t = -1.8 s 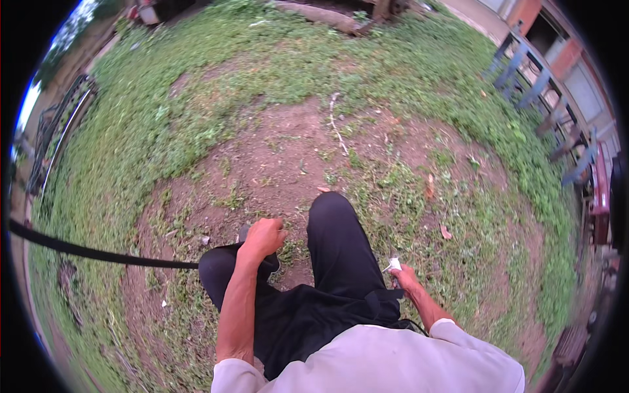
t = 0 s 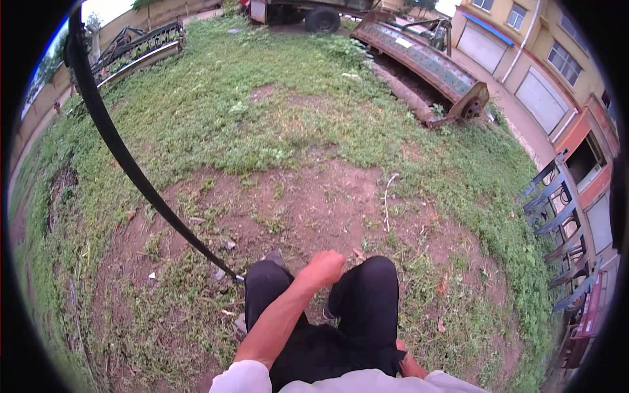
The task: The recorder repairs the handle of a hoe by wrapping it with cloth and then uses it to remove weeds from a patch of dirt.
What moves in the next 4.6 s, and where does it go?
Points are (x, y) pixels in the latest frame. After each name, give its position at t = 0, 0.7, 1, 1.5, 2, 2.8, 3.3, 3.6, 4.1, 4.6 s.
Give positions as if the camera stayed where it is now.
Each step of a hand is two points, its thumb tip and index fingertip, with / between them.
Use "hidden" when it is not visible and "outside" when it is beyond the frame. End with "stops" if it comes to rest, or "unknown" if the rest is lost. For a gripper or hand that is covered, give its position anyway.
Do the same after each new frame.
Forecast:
small metal hoe with wooden handle: hidden (433, 227) (376, 226) (375, 253) (373, 240) (357, 160) (369, 143) (376, 137) (414, 141) (370, 194)
white cloth handle wrap: hidden (419, 256) (371, 246) (373, 270) (378, 254) (357, 166) (370, 154) (373, 154) (406, 167) (374, 207)
small wooden stool: hidden hidden (304, 371) (319, 375) (325, 346) (302, 306) (308, 287) (307, 280) (304, 269) (290, 254)
left hand: (342, 268)/(339, 265) (321, 367)/(323, 367) (344, 386)/(343, 388) outside (383, 368)/(379, 375) (334, 308)/(334, 311) (341, 282)/(336, 287) (344, 278)/(345, 280) (341, 265)/(343, 265) (329, 177)/(327, 171)
right hand: (394, 358)/(391, 353) (419, 248)/(417, 247) (361, 245)/(365, 247) (363, 271)/(367, 273) (368, 258)/(373, 259) (349, 166)/(354, 169) (367, 151)/(366, 158) (375, 149)/(370, 152) (405, 160)/(403, 159) (369, 210)/(371, 211)

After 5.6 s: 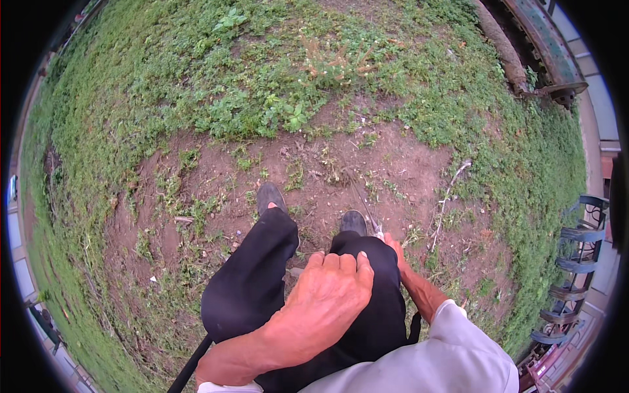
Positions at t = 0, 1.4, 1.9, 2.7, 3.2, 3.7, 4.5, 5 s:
small metal hoe with wooden handle: (374, 221) (366, 156) (397, 237) (419, 235) (357, 147) (346, 184) (336, 173) (346, 160)
white cloth handle wrap: (379, 236) (370, 170) (399, 250) (417, 250) (364, 161) (351, 196) (343, 187) (351, 176)
left hand: (345, 289)/(362, 257) (366, 292)/(364, 255) (365, 295)/(364, 261) (370, 295)/(368, 259) (370, 291)/(366, 257) (368, 284)/(368, 254) (350, 283)/(357, 252) (347, 288)/(354, 256)
right hand: (378, 236)/(382, 239) (372, 170)/(377, 173) (399, 249)/(401, 253) (414, 247)/(414, 253) (362, 163)/(370, 168) (350, 198)/(357, 202) (341, 190)/(350, 193) (348, 180)/(356, 186)

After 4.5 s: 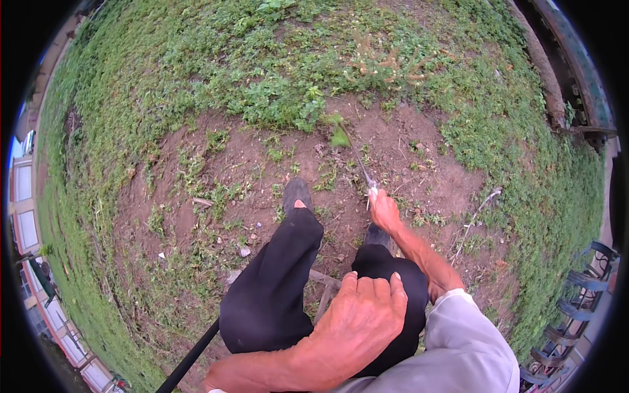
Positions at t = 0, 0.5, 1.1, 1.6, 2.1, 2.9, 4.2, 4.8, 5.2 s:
small metal hoe with wooden handle: (368, 178) (380, 166) (385, 211) (347, 165) (349, 153) (350, 177) (336, 152) (345, 125) (404, 166)
white cloth handle wrap: (372, 194) (382, 183) (389, 227) (353, 178) (355, 167) (357, 192) (345, 163) (353, 136) (410, 181)
left hand: (375, 311)/(388, 279) (371, 315)/(385, 284) (366, 318)/(380, 287) (364, 311)/(377, 278) (366, 316)/(380, 283) (359, 315)/(368, 283) (354, 308)/(365, 277) (365, 311)/(375, 282) (375, 314)/(372, 281)
right hand: (369, 196)/(378, 201) (378, 187)/(385, 195) (385, 226)/(393, 231) (350, 181)/(360, 185) (355, 169)/(365, 175) (353, 194)/(364, 197) (344, 164)/(356, 171) (354, 139)/(364, 145) (408, 183)/(414, 187)

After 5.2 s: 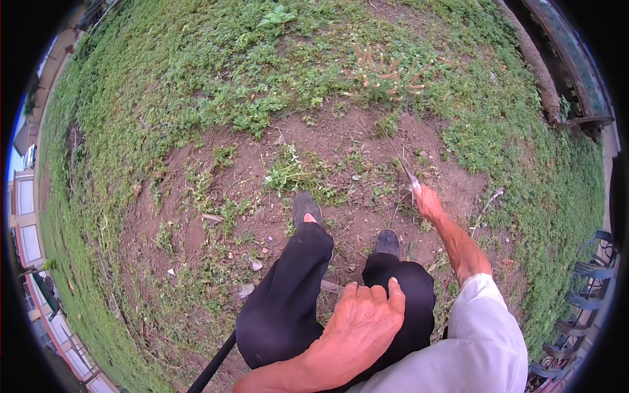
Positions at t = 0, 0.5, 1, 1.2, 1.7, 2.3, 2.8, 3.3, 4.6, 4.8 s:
small metal hoe with wooden handle: (410, 175) (379, 141) (389, 141) (379, 122) (384, 149) (384, 149) (374, 140) (330, 99) (301, 148) (302, 151)
white cloth handle wrap: (417, 189) (385, 152) (393, 155) (385, 134) (407, 205) (400, 179) (385, 162) (375, 141) (419, 253) (416, 255)
left hand: (396, 317)/(391, 286) (397, 319)/(400, 286) (403, 322)/(399, 287) (406, 326)/(404, 289) (397, 330)/(399, 296) (408, 323)/(409, 287) (412, 308)/(408, 275) (385, 224)/(349, 202) (225, 176)/(325, 153) (223, 180)/(327, 159)
right hand: (415, 191)/(420, 194) (386, 155)/(394, 163) (392, 151)/(399, 163) (382, 136)/(389, 145) (407, 204)/(410, 213) (392, 187)/(400, 185) (377, 164)/(380, 162) (365, 170)/(361, 157) (403, 273)/(404, 239) (398, 280)/(403, 250)

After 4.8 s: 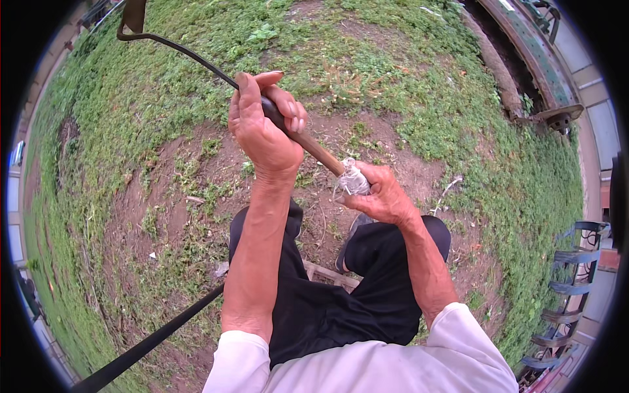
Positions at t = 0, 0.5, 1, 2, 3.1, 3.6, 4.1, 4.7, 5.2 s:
small metal hoe with wooden handle: (270, 108) (271, 109) (250, 114) (346, 139) (352, 151) (337, 141) (336, 144) (333, 143) (287, 114)
white cloth handle wrap: (354, 181) (351, 182) (353, 175) (384, 157) (378, 159) (376, 151) (371, 157) (366, 158) (363, 160)
left hand: (236, 78)/(276, 77) (238, 80)/(280, 79) (214, 91)/(252, 82) (384, 156)/(382, 140) (375, 163)/(378, 141) (367, 153)/(366, 129) (362, 158)/(361, 136) (362, 157)/(358, 132) (315, 97)/(314, 101)
right hand: (342, 202)/(343, 178) (334, 203)/(341, 181) (342, 191)/(346, 168) (371, 159)/(379, 149) (369, 162)/(369, 147) (371, 161)/(377, 146) (372, 170)/(374, 153) (362, 167)/(367, 151) (359, 173)/(366, 157)

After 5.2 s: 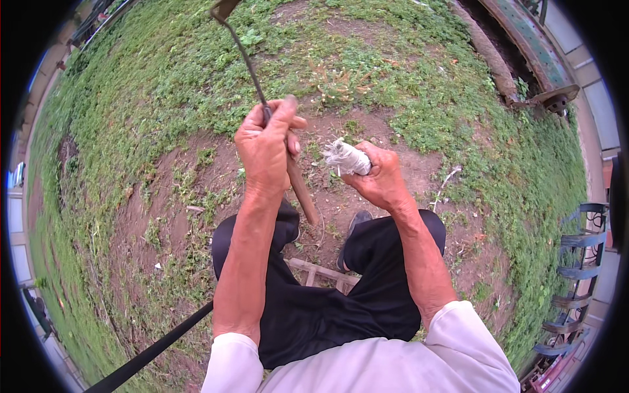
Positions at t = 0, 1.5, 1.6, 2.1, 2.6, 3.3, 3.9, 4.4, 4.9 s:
small metal hoe with wooden handle: (269, 120) (211, 124) (214, 123) (219, 129) (236, 124) (242, 123) (253, 123) (246, 126) (270, 124)
white cloth handle wrap: (349, 159) (323, 186) (324, 189) (319, 183) (323, 200) (319, 200) (320, 201) (310, 186) (327, 223)
left hand: (290, 102)/(290, 106) (205, 93)/(222, 101) (208, 92)/(226, 101) (208, 94)/(224, 108) (227, 87)/(241, 101) (233, 88)/(247, 101) (246, 88)/(260, 105) (250, 96)/(258, 111) (274, 98)/(286, 118)
right hand: (345, 173)/(352, 156) (315, 211)/(316, 197) (316, 215)/(315, 204) (318, 194)/(325, 176) (314, 217)/(313, 216) (311, 218)/(308, 218) (304, 206)/(305, 204) (292, 200)/(304, 191) (297, 211)/(302, 209)

